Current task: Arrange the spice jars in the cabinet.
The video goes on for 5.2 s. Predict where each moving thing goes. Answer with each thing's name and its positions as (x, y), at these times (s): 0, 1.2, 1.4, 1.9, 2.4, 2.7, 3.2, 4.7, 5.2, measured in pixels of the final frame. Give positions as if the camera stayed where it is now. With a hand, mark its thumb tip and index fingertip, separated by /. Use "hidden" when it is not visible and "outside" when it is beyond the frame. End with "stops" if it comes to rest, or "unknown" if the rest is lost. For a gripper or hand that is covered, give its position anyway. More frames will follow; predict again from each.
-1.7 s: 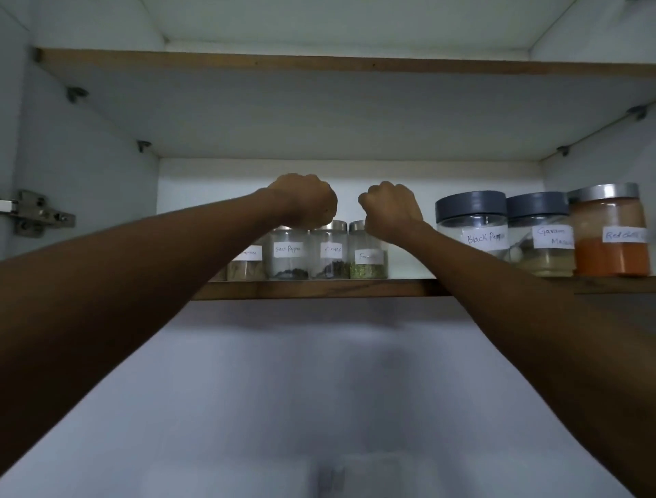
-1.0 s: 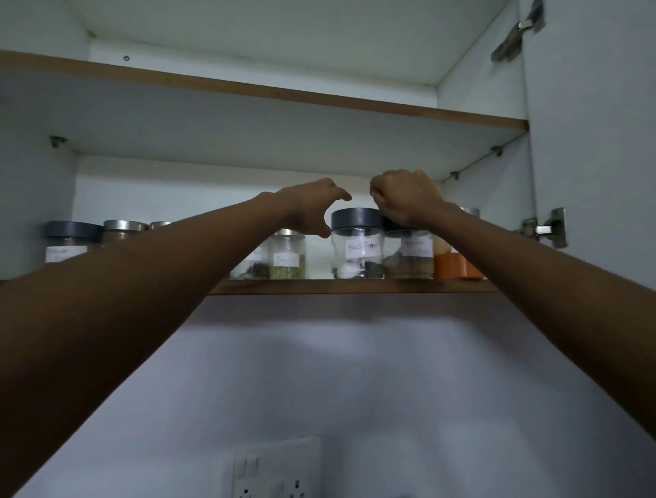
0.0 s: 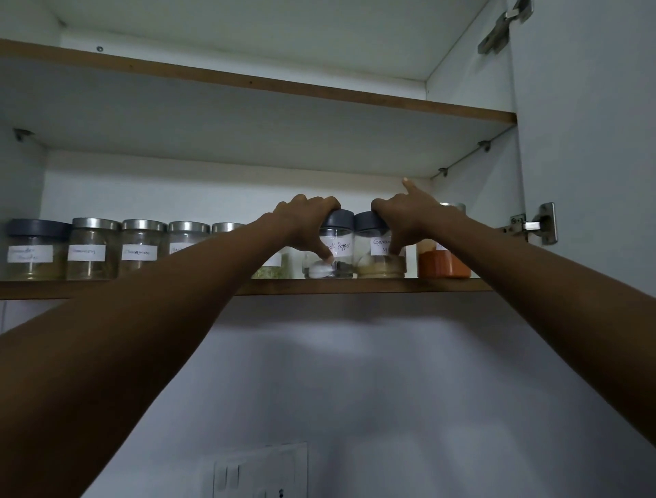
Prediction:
grey-lidded black pepper jar: (330, 245) (311, 252) stops
grey-lidded masala jar: (379, 246) (351, 253) stops
red chilli powder jar: (444, 249) (444, 249) (444, 249) (444, 249) (444, 249) (444, 249) (444, 249) (408, 251) (386, 254)
left hand: (335, 259)/(336, 211) (310, 239)/(315, 234) (308, 238)/(315, 228) (305, 240)/(314, 224) (365, 272)/(354, 277) (370, 290)/(358, 274) (374, 294)/(360, 280) (390, 292)/(368, 286) (390, 292)/(371, 286)
right hand: (385, 250)/(379, 218) (351, 244)/(350, 229) (355, 248)/(351, 233) (355, 255)/(344, 224) (351, 235)/(351, 223) (356, 232)/(358, 230) (379, 229)/(379, 228) (410, 260)/(401, 224) (390, 251)/(382, 228)

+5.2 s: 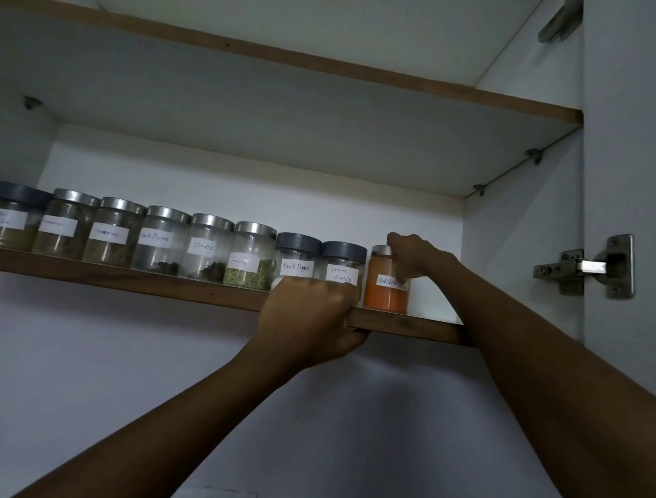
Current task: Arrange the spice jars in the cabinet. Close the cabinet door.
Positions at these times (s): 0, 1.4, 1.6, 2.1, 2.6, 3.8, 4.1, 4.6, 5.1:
wooden cabinet door: (622, 185) (622, 185) (622, 185) (622, 185) (622, 185) outside outside outside (488, 20)
left hand: (364, 328)/(337, 314) (378, 318)/(350, 293) (366, 317)/(341, 300) (294, 408)/(273, 303) unknown
right hand: (394, 276)/(389, 247) (415, 264)/(415, 274) (411, 322)/(421, 323) (499, 376)/(491, 328) unknown

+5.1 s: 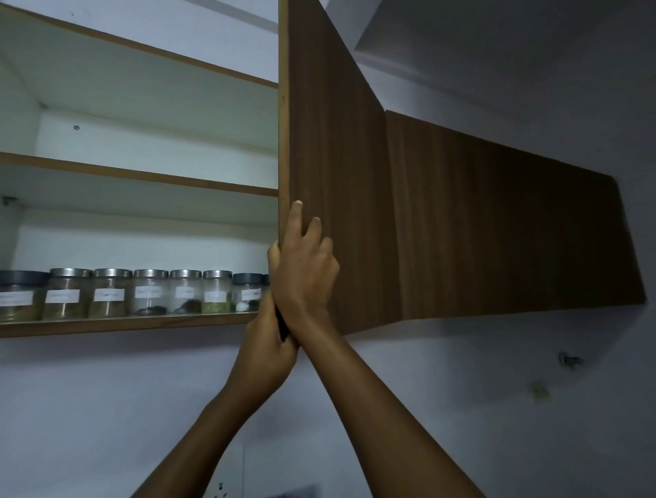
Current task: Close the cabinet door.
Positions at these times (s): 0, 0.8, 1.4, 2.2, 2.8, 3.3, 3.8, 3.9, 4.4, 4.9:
wooden cabinet door: (336, 185) (310, 212) (307, 214) (312, 208) stops
left hand: (301, 321)/(294, 280) (218, 321)/(209, 312) (215, 335)/(207, 300) (199, 340)/(207, 313) (146, 320)/(160, 305) outside unknown
right hand: (274, 254)/(301, 213) (216, 280)/(236, 253) (213, 279)/(232, 258) (213, 290)/(231, 269) (165, 344)/(193, 310) outside unknown

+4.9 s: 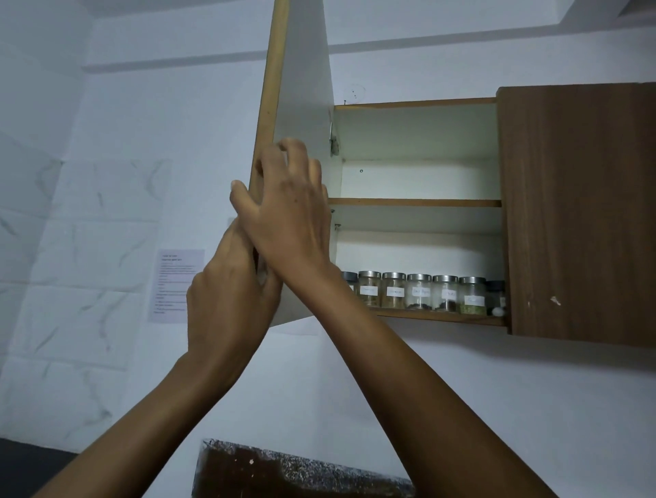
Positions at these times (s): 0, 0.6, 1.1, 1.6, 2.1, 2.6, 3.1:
wooden cabinet door: (297, 144) (373, 162) (376, 193) (371, 199) (358, 202) (353, 201) (350, 203)
left hand: (270, 256)/(254, 237) (402, 266)/(388, 220) (516, 290)/(486, 245) (540, 309)/(513, 272) (546, 342)/(508, 300) (541, 347)/(498, 313) (528, 369)/(496, 320)
right hand: (240, 180)/(257, 162) (384, 189)/(390, 166) (493, 216)/(496, 193) (519, 252)/(525, 226) (509, 287)/(518, 260) (500, 305)/(510, 280) (498, 316)/(504, 293)

